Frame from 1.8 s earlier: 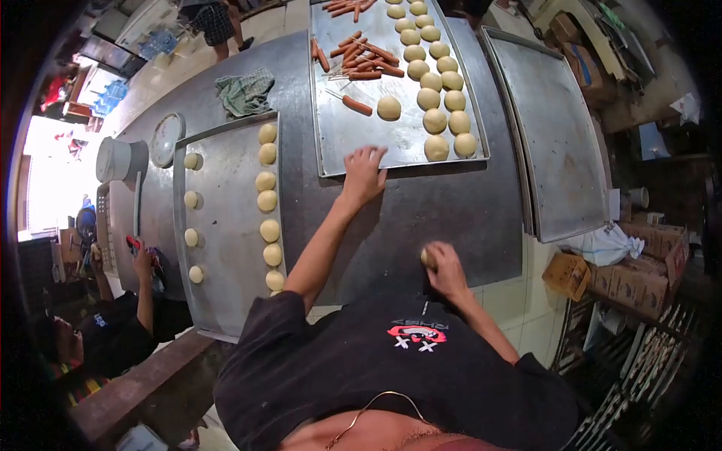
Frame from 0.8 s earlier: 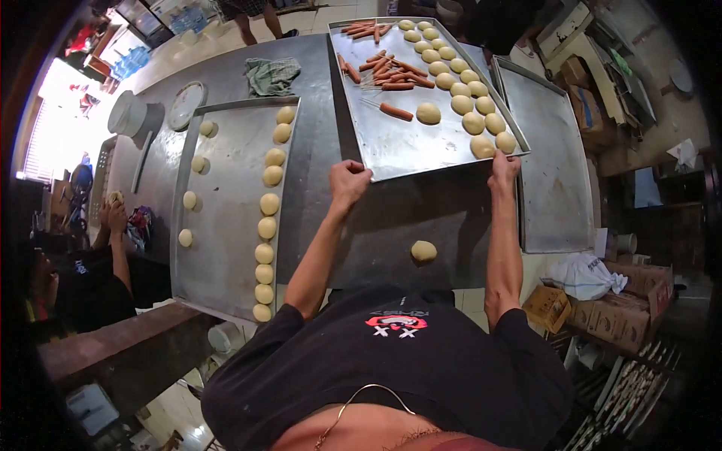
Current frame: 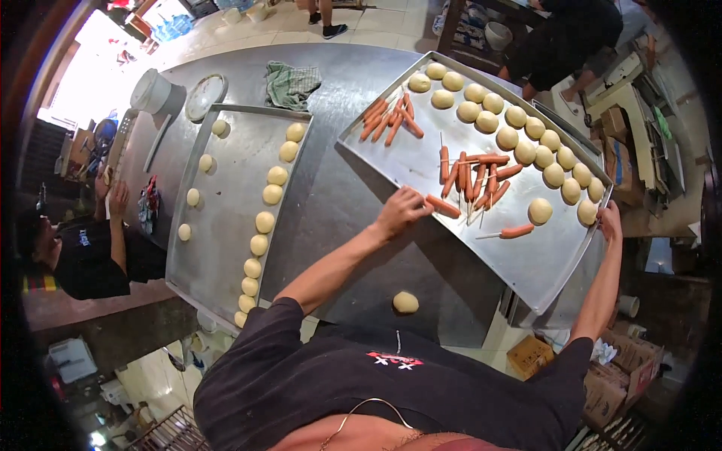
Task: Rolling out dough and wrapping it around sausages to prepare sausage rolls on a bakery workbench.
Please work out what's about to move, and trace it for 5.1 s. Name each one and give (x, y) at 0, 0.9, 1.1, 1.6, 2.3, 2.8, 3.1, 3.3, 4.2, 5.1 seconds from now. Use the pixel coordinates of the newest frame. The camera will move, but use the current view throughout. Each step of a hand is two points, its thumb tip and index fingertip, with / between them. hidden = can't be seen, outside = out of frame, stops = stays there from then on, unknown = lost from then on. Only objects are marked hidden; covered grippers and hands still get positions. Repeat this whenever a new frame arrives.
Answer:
metal baking tray with sausages and dough balls: (483, 175) (445, 149) stops
piece of pale dough: (405, 302) (405, 302) (408, 298) (395, 280) (407, 269) (398, 273) (386, 288) (386, 292) (399, 254) (393, 289)
left hand: (421, 212)/(431, 209) (399, 216)/(400, 194) (356, 264)/(356, 247) (347, 280)/(348, 264) (394, 217)/(403, 202) (400, 256)/(381, 220) (363, 297)/(366, 267) (363, 291)/(354, 259) (357, 224)/(339, 195) (459, 192)/(457, 189)
right hand: (598, 210)/(599, 201) (440, 273)/(445, 257) (403, 305)/(410, 285) (388, 251)/(421, 229) (400, 213)/(428, 196) (412, 250)/(452, 242) (393, 297)/(427, 273) (396, 310)/(434, 289) (448, 245)/(483, 232) (418, 302)/(446, 281)

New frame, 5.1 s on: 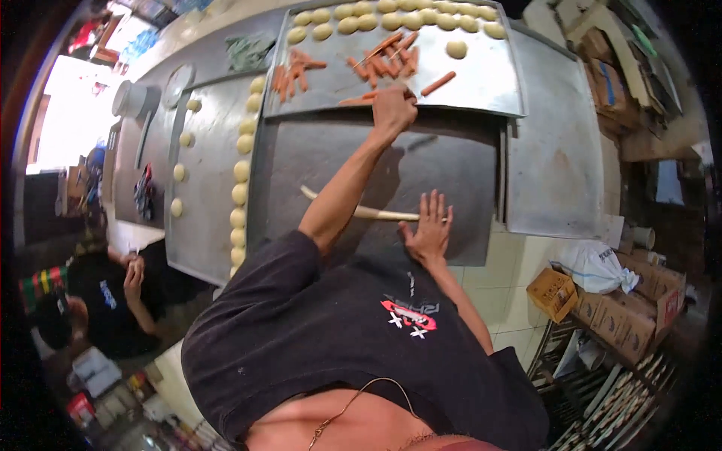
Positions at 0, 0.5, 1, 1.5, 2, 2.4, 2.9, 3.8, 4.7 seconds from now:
piece of pale dough: (372, 213) (364, 214) (371, 217) (358, 204) (358, 217) (354, 238) (344, 232) (328, 215) (330, 198)
sausage on a skewer: (438, 83) (293, 203) (323, 176) (343, 188) (326, 183) (364, 216) (359, 224) (344, 202) (342, 179)
left hand: (414, 99)/(412, 98) (305, 224)/(310, 219) (326, 195)/(333, 198) (335, 201)/(335, 206) (323, 195)/(327, 205) (347, 221)/(347, 229) (335, 227)/(334, 241) (323, 221)/(331, 214) (336, 209)/(361, 213)
right hand: (401, 222)/(427, 195) (323, 198)/(324, 186) (331, 199)/(334, 194) (378, 202)/(383, 194) (395, 232)/(403, 221) (366, 253)/(377, 242) (371, 245)/(380, 246) (367, 246)/(361, 230) (360, 200)/(362, 192)

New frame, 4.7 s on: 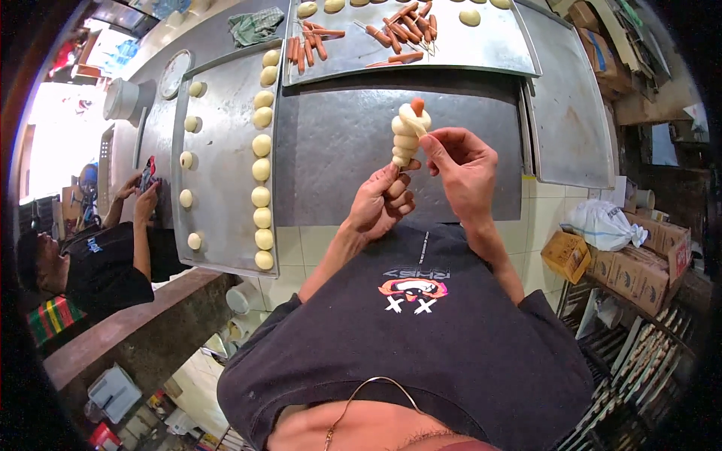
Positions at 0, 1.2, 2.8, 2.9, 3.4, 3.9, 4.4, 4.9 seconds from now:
piece of pale dough: (407, 133) (429, 109) (514, 48) (508, 45) (501, 40) stops
sausage on a skewer: (413, 117) (430, 95) (515, 42) (508, 39) (501, 35) stops
piece of pale dough: (469, 17) (469, 17) (469, 17) (469, 17) (459, 24) (398, 151) (414, 192) (407, 185)
left hand: (392, 160)/(418, 162) (421, 162)/(423, 147) (377, 105)/(377, 98) (370, 107)/(369, 101) (331, 160)/(331, 156) (323, 169)/(323, 166) (335, 166)/(335, 161) (416, 210)/(399, 174)
right hand: (426, 142)/(425, 135) (425, 140)/(428, 137) (520, 68)/(536, 70) (517, 66)/(534, 66) (461, 35)/(462, 26) (386, 153)/(402, 115) (386, 223)/(403, 182) (401, 205)/(422, 173)

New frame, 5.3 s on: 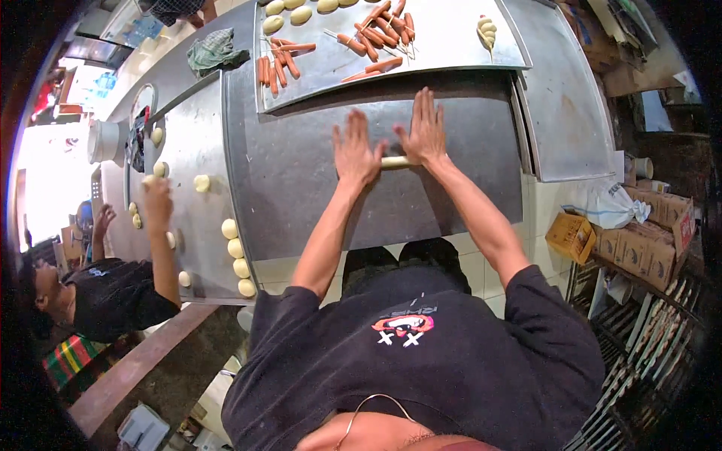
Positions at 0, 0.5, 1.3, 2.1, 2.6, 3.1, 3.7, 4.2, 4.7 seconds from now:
piece of pale dough: (394, 162) (389, 153) (395, 166) (413, 202) (391, 198) (413, 199) (405, 172) (413, 179) (416, 212)
sausage on a skewer: hidden hidden hidden (388, 32) (307, 190) (344, 176) (397, 186) (347, 147) (389, 157)
left hand: (384, 145)/(356, 117) (353, 138)/(316, 120) (347, 167)/(317, 143) (404, 24)/(387, 25) (318, 213)/(326, 211) (339, 205)/(343, 203) (372, 199)/(373, 206) (338, 171)/(351, 180) (375, 190)/(384, 210)
right hand: (393, 132)/(422, 99) (416, 125)/(452, 100) (436, 158)/(464, 126) (437, 215)/(457, 185) (391, 192)/(389, 175) (354, 202)/(354, 195) (411, 174)/(418, 165) (457, 196)/(464, 184) (443, 226)/(452, 215)

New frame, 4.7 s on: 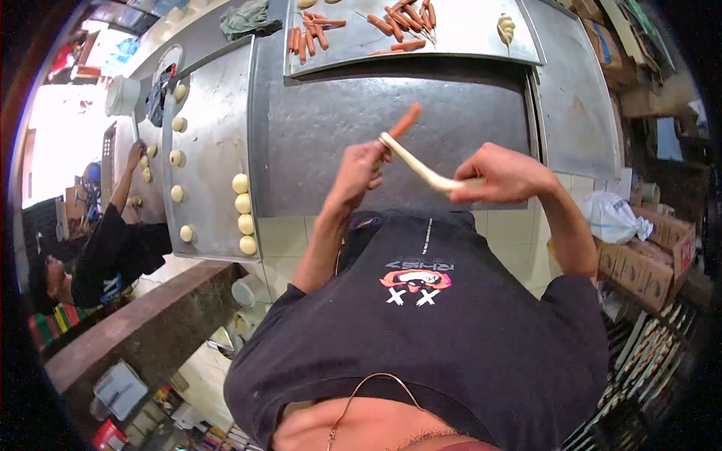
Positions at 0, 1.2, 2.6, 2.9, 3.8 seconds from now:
piece of pale dough: (426, 173) (410, 143) (392, 82) (418, 90) (473, 97)
sausage on a skewer: (404, 122) (419, 136) (394, 65) (426, 75) (476, 88)
left hand: (388, 152)/(396, 172) (384, 170)/(390, 175) (388, 140)/(391, 124) (390, 137)/(382, 131) (442, 148)/(447, 149)
right hand: (452, 185)/(461, 179) (441, 168)/(435, 160) (399, 132)/(401, 121) (400, 130)/(406, 124) (450, 132)/(465, 143)

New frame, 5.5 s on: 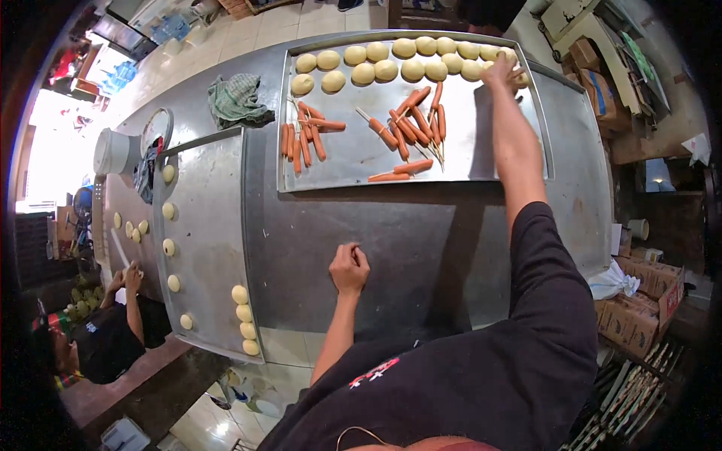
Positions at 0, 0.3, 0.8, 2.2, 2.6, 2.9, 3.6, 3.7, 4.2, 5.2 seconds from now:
piece of pale dough: (519, 79) (524, 78) (396, 195) (419, 271) (411, 284) (412, 291) (407, 311) (410, 302) (407, 307) (416, 296)
piece of pale dough: (490, 70) (507, 74) (376, 178) (369, 208) (369, 208) (369, 208) (369, 208) (369, 208) (369, 208) hidden
left hand: (361, 245)/(360, 242) (361, 247)/(361, 245) (362, 240)/(361, 237) (403, 218)/(409, 204) (414, 269)/(384, 240) (400, 290)/(393, 259) (373, 316)/(359, 289) (372, 303)/(354, 276) (365, 300)/(344, 276) (390, 175)/(388, 160)
right hand: (495, 70)/(516, 59) (506, 81)/(509, 67) (388, 196)/(401, 175) (397, 227)/(418, 200) (421, 260)/(456, 236) (415, 289)/(441, 254) (432, 330)/(457, 296) (438, 310)/(466, 278) (443, 314)/(472, 282) (449, 303)/(466, 279)

